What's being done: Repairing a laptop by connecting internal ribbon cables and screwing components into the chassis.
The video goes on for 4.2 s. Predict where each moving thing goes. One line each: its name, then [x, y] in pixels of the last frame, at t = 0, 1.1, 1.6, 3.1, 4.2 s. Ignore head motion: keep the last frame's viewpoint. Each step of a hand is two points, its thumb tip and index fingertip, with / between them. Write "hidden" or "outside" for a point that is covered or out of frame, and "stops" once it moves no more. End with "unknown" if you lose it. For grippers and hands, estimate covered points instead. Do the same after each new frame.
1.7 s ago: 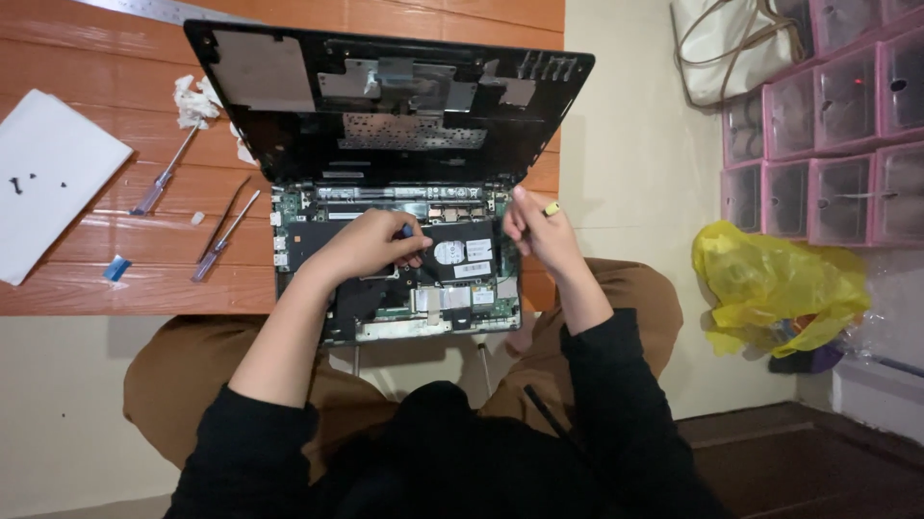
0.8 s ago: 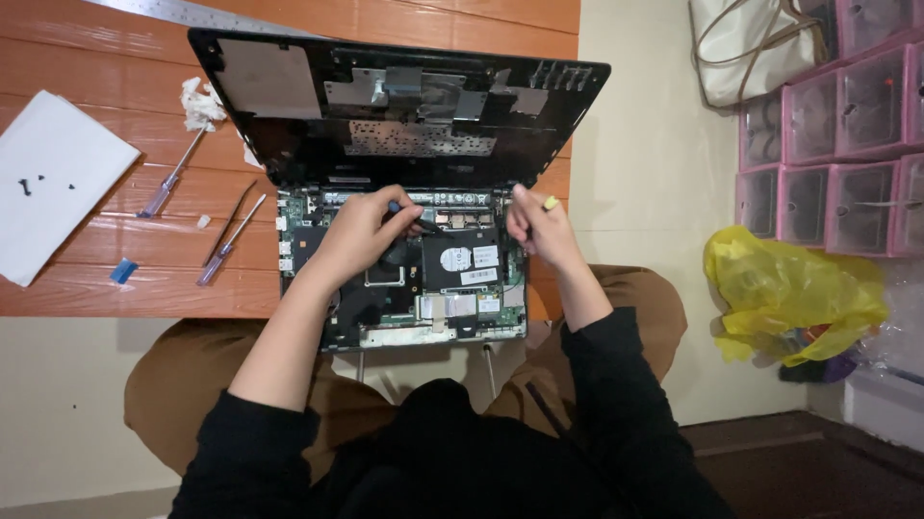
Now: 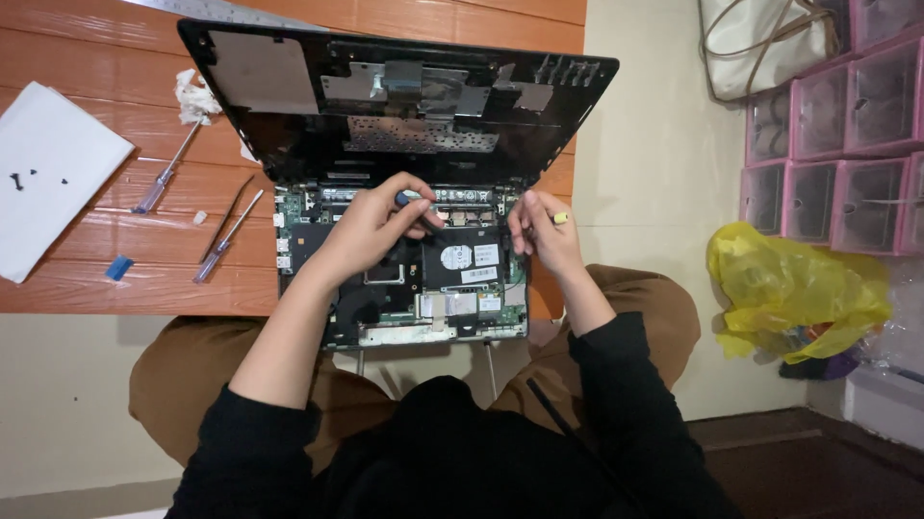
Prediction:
black pry tool with blue end: [422, 209] [436, 244] [432, 244] [433, 223] [445, 255]
left hand: [424, 202]/[432, 195] [440, 229]/[441, 223] [438, 228]/[438, 228] [436, 210]/[434, 207] [453, 238]/[451, 234]

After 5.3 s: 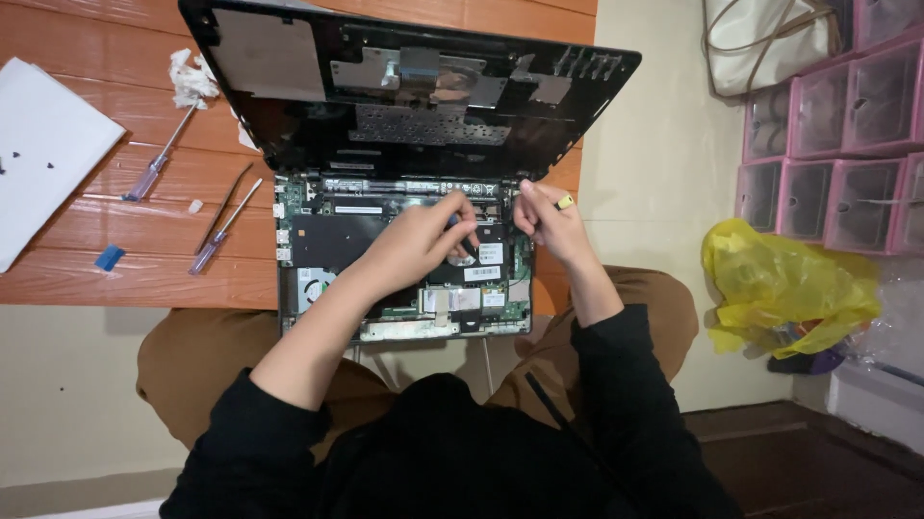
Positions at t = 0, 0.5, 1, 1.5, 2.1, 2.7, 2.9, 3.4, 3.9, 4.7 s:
black pry tool with blue end: [465, 239] [470, 247] [466, 243] [454, 213] [470, 238] [480, 243] [481, 243] [480, 243] [442, 238] [438, 233]
black pry tool with yellow end: [546, 212] [551, 206] [526, 228] [563, 214] [546, 213] [540, 225] [545, 206] [551, 220] [540, 216] [569, 231]
left hand: [476, 228]/[472, 226] [479, 233]/[472, 231] [476, 233]/[472, 229] [460, 201]/[453, 197] [475, 218]/[471, 218] [484, 231]/[477, 225] [482, 231]/[476, 226] [485, 229]/[477, 225] [449, 223]/[444, 219] [446, 219]/[440, 218]
right hand: [530, 179]/[537, 219] [532, 177]/[539, 217] [503, 213]/[518, 246] [537, 183]/[532, 223] [532, 177]/[528, 213] [522, 197]/[522, 232] [528, 180]/[535, 215] [538, 184]/[539, 220] [521, 188]/[526, 225] [567, 194]/[552, 220]

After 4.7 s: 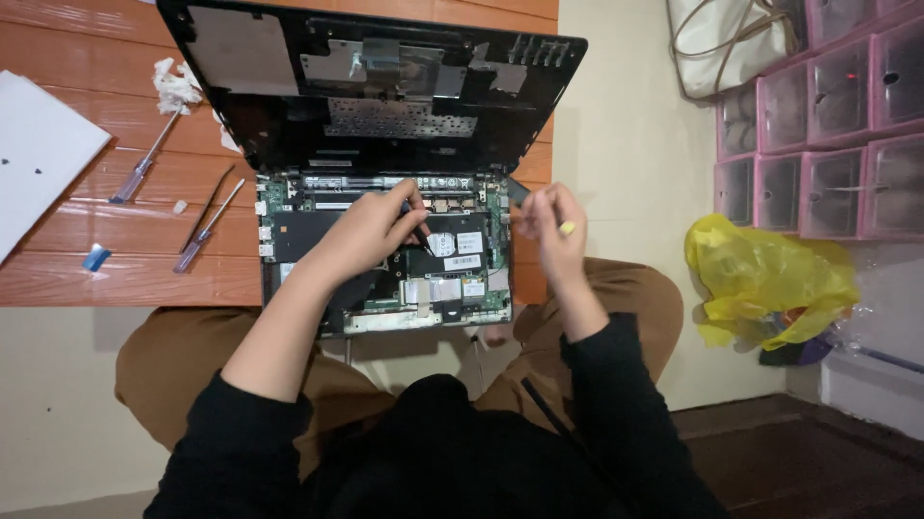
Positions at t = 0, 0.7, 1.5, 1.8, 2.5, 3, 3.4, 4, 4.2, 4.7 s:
black pry tool with blue end: [417, 231] [309, 256] [305, 262] stops
black pry tool with yellow end: [546, 225] [506, 282] [503, 275] [502, 281] [496, 282] [496, 283] [504, 275] [516, 263] [517, 256] [519, 246]
left hand: [425, 218]/[420, 217] [296, 254]/[308, 242] [353, 253]/[357, 234] [478, 279]/[450, 212] [462, 250]/[459, 205] [452, 257]/[460, 213] [451, 255]/[456, 221] [445, 237]/[456, 211] [448, 237]/[449, 209] [451, 246]/[447, 213]
right hand: [542, 189]/[530, 216] [502, 266]/[489, 251] [491, 264]/[483, 251] [488, 267]/[479, 256] stops

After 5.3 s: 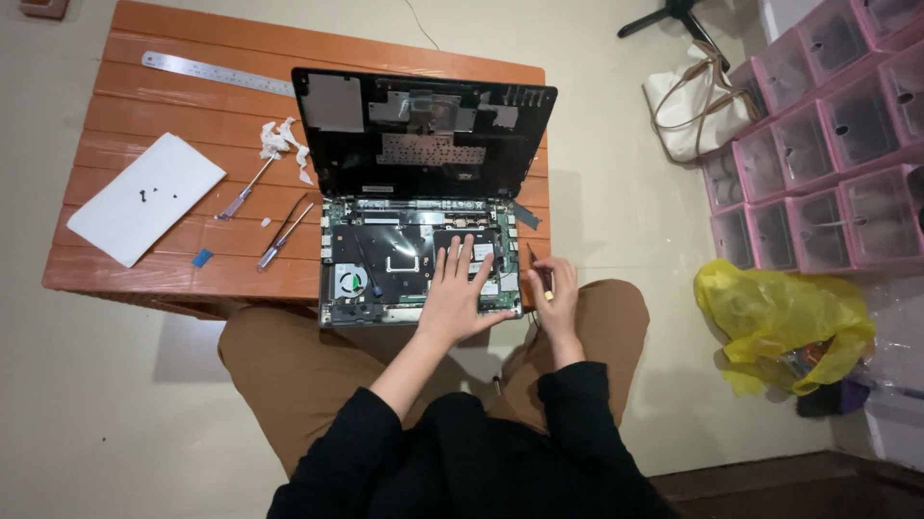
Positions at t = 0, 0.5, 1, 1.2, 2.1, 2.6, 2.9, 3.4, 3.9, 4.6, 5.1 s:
strip of black tape: [525, 216] [525, 216] [530, 209] [543, 214] [462, 222] stops
right hand: [529, 269]/[535, 265] [556, 248]/[553, 244] [536, 210]/[551, 208] [550, 217]/[557, 212] [470, 218]/[471, 212] [478, 219]/[469, 220] [476, 224]/[466, 224] [488, 215]/[477, 210] [486, 220]/[471, 219] [480, 225]/[458, 223] [478, 223]/[454, 218]

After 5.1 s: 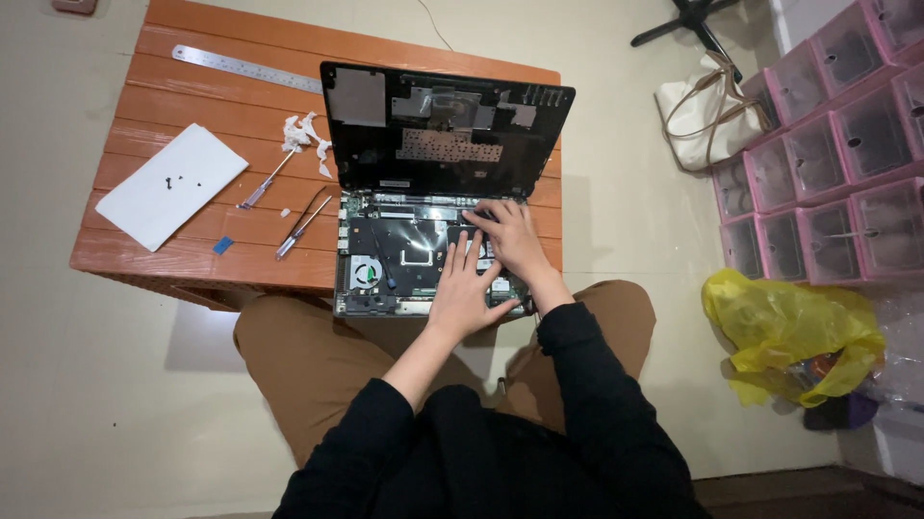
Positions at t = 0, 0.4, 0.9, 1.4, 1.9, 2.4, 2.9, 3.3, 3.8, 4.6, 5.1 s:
left hand: [518, 303]/[499, 261] [518, 303]/[500, 260] [519, 302]/[500, 261] [518, 299]/[501, 260] [501, 273]/[476, 243] [506, 270]/[473, 234] [502, 266]/[470, 233] [497, 257]/[462, 229] [496, 257]/[461, 228] [501, 260]/[476, 226] [499, 258]/[474, 227]
right hand: [486, 223]/[463, 218] [486, 223]/[460, 217] [496, 222]/[473, 212] [482, 226]/[473, 219] [480, 221]/[478, 216] [486, 227]/[477, 220] [486, 229]/[474, 219] [485, 231]/[473, 221] [485, 230]/[474, 221] [499, 225]/[486, 220] [503, 221]/[491, 217]

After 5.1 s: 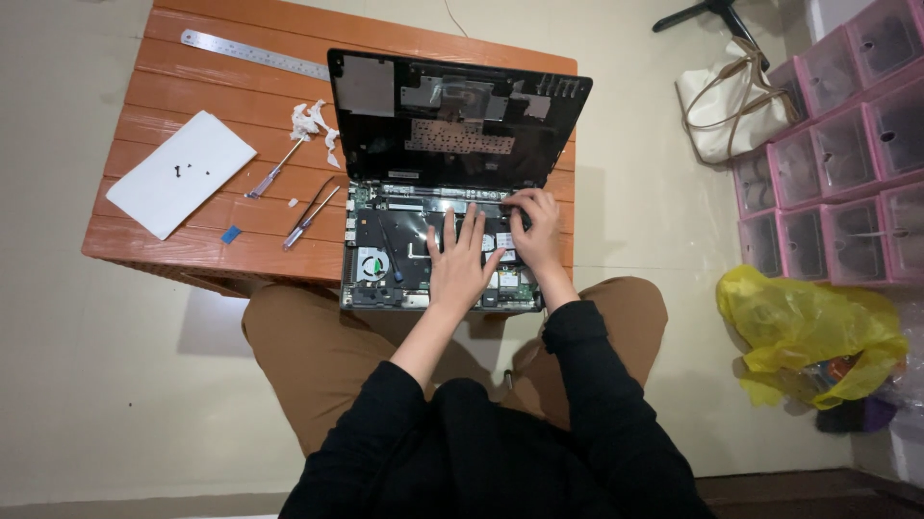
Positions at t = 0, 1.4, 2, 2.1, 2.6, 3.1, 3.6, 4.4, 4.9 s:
black pry tool with yellow end: hidden [548, 267] [569, 263] [532, 269] [524, 256] [534, 259] [524, 250] [524, 237] [524, 242]
left hand: [507, 249]/[482, 216] [513, 263]/[509, 243] stops
right hand: [512, 211]/[501, 206] [565, 213]/[559, 196] [565, 275]/[569, 254] [543, 284]/[544, 256] [525, 277]/[524, 261] [530, 278]/[531, 271] [525, 271]/[523, 259] stops

